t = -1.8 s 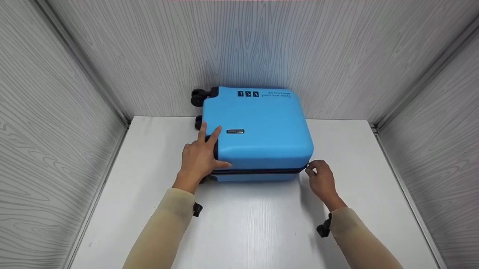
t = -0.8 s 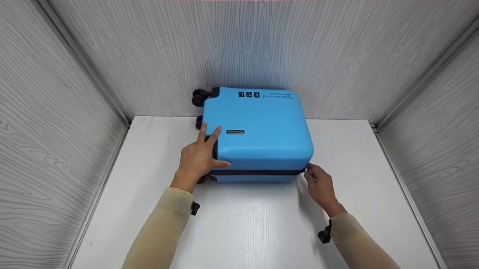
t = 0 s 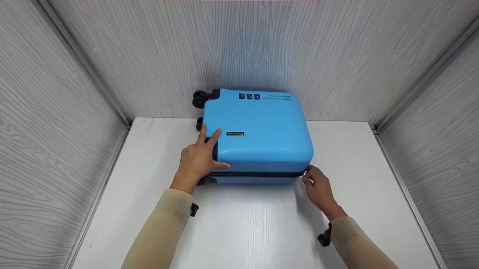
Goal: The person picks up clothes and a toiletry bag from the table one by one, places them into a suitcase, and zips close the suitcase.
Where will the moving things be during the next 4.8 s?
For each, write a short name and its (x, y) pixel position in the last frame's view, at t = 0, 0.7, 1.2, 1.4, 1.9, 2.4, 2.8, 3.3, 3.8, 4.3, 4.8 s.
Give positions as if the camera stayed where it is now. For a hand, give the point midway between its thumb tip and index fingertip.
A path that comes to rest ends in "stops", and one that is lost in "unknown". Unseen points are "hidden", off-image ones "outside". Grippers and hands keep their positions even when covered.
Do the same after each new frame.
right hand: (300, 175) (299, 175) (294, 176) (295, 176) (292, 175) (291, 176) (292, 176) (287, 177) (280, 177) (280, 177) (274, 178)

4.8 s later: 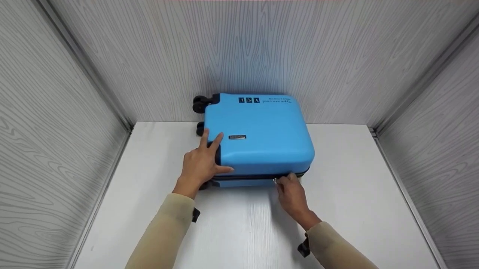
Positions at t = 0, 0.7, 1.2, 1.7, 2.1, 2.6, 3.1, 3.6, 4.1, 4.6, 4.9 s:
right hand: (274, 180) (272, 180) (262, 181) (257, 181) (253, 181) (247, 182) (238, 182) (231, 182) (228, 182) (251, 171) unknown

